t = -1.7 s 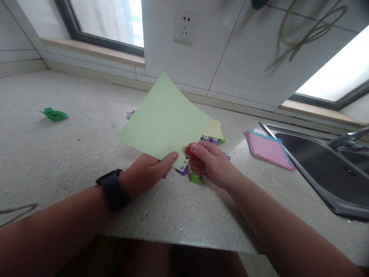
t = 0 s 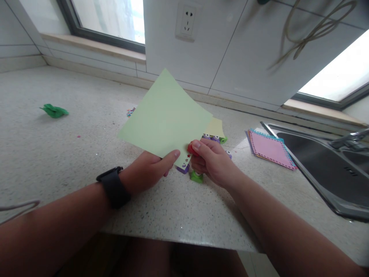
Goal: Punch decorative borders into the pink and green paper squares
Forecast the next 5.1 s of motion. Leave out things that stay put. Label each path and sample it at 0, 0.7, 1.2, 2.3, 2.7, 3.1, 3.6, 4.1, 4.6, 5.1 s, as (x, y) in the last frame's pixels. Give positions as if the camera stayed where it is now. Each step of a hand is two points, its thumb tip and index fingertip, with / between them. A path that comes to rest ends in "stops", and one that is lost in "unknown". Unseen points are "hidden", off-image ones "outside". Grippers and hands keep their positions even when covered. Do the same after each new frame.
light green paper square: (167, 118) (166, 117) (165, 117) (165, 117) (167, 125) (171, 132) (167, 128) stops
right hand: (192, 140)/(198, 155) (193, 141)/(198, 156) (195, 144)/(198, 156) (193, 144)/(199, 156) (194, 141)/(202, 156) (192, 140)/(202, 155) (191, 142)/(198, 157) (198, 135)/(205, 152) (195, 139)/(202, 154) (193, 141)/(200, 156)

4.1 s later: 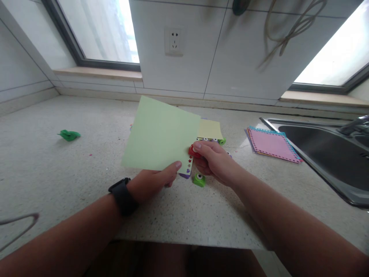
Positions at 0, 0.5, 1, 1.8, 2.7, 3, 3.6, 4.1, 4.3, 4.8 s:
light green paper square: (163, 136) (164, 138) (164, 138) (164, 138) (156, 136) (156, 136) (160, 132) (160, 129) (153, 125) (144, 122)
red craft punch: (194, 151) (192, 153) (190, 154) (190, 156) (195, 155) (200, 153) (200, 170) (208, 165) stops
left hand: (181, 162)/(167, 184) (181, 163)/(168, 184) (181, 163)/(168, 183) (180, 163)/(168, 183) (178, 158)/(164, 181) (175, 157)/(170, 178) (173, 156)/(177, 169) (168, 155)/(172, 160) (162, 150)/(166, 156) (157, 145)/(162, 148)
right hand: (191, 143)/(200, 157) (189, 146)/(197, 159) (187, 148)/(197, 161) (187, 150)/(195, 162) (193, 152)/(196, 159) (198, 153)/(201, 159) (200, 165)/(201, 169) (207, 154)/(204, 154) (208, 155)/(206, 156) (206, 165)/(207, 168)

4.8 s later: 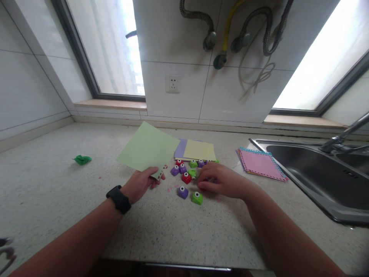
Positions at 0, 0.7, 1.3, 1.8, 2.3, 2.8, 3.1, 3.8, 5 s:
light green paper square: (149, 148) (156, 152) (162, 154) (160, 153) (159, 153) (156, 153) (155, 156) (145, 169) (154, 167)
purple craft punch: (202, 164) (202, 164) (202, 164) (202, 164) (202, 164) (205, 153) (209, 148) (209, 160) (202, 164)
left hand: (159, 168)/(163, 171) (161, 172)/(166, 176) (160, 174)/(168, 176) (160, 173)/(167, 178) (161, 173)/(167, 180) (164, 171)/(167, 184) (165, 170)/(163, 191) (166, 170)/(164, 190) (170, 173)/(165, 193)
right hand: (200, 186)/(201, 188) (207, 159)/(206, 158) (208, 158)/(207, 157) (205, 165)/(205, 165) (203, 161)/(202, 157) (205, 152)/(206, 150) (212, 150)/(216, 147) (201, 171)/(208, 156) (195, 170)/(196, 164)

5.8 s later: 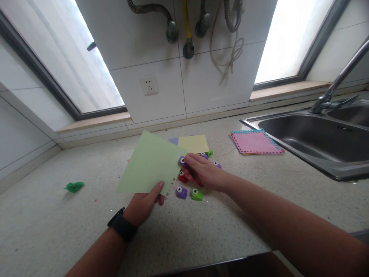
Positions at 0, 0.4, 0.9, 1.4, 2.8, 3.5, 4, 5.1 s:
purple craft punch: (183, 162) (181, 164) (177, 168) (175, 172) (175, 172) (175, 172) (174, 172) (188, 159)
left hand: (162, 182)/(160, 204) (163, 181)/(158, 203) (164, 180)/(163, 197) (164, 181)/(163, 198) (165, 181)/(163, 198) (165, 181)/(163, 199) (165, 181)/(163, 202) (166, 182)/(166, 199)
right hand: (184, 155)/(187, 170) (183, 157)/(187, 172) (177, 163)/(181, 174) (173, 169)/(177, 177) (172, 170)/(177, 177) (171, 170)/(177, 177) (171, 170)/(176, 177) (185, 155)/(187, 163)

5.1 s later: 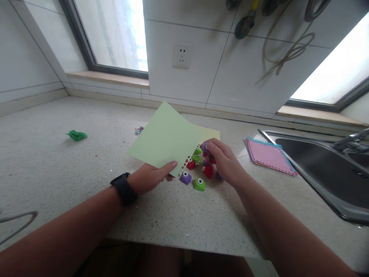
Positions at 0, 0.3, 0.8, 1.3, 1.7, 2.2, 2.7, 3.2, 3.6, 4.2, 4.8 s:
light green paper square: (166, 139) (169, 138) (174, 141) (161, 128) (159, 130) (160, 135) (204, 134) (187, 139) stops
purple craft punch: (206, 148) (205, 157) (199, 167) (199, 169) stops
purple craft punch: hidden hidden hidden (187, 153) (195, 147) (208, 137) (288, 128) (337, 134) (317, 139) (315, 141) (310, 141)
left hand: (177, 163)/(172, 178) (173, 160)/(170, 173) (171, 160)/(170, 164) (166, 149)/(166, 151) (165, 149)/(166, 153) (169, 153)/(166, 171) (217, 141)/(209, 164) (214, 144)/(207, 156) (211, 146)/(204, 158) (208, 145)/(203, 162) (211, 146)/(204, 164)
right hand: (207, 143)/(204, 151) (200, 162)/(200, 159) (198, 172)/(198, 166) (200, 164)/(203, 167) (185, 149)/(193, 150) (206, 135)/(204, 137) (276, 134)/(271, 131) (290, 149)/(309, 131) (280, 152)/(290, 135) (279, 153)/(288, 137) (277, 151)/(283, 137)

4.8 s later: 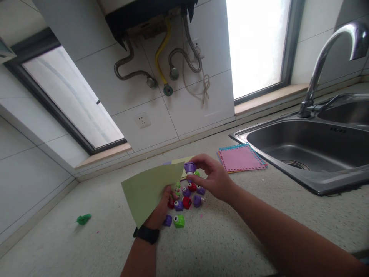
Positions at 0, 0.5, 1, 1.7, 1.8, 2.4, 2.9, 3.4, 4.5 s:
light green paper square: (149, 189) (150, 189) (153, 187) (166, 178) (166, 178) (165, 176) stops
purple craft punch: (190, 168) (189, 169) (188, 171) (185, 178) (183, 180) (179, 186) stops
left hand: (168, 184)/(175, 199) (168, 183)/(174, 202) (168, 184)/(174, 202) (171, 192)/(172, 185) (171, 191)/(173, 185) (172, 191)/(176, 189) (173, 192)/(175, 189) (172, 192)/(176, 191) (173, 191)/(176, 193)
right hand: (188, 177)/(191, 164) (188, 180)/(190, 166) (186, 180)/(188, 167) (183, 176)/(190, 184) (182, 177)/(191, 186) (179, 181)/(187, 190) (179, 182)/(188, 190) (179, 182)/(187, 190) (179, 182)/(185, 189)

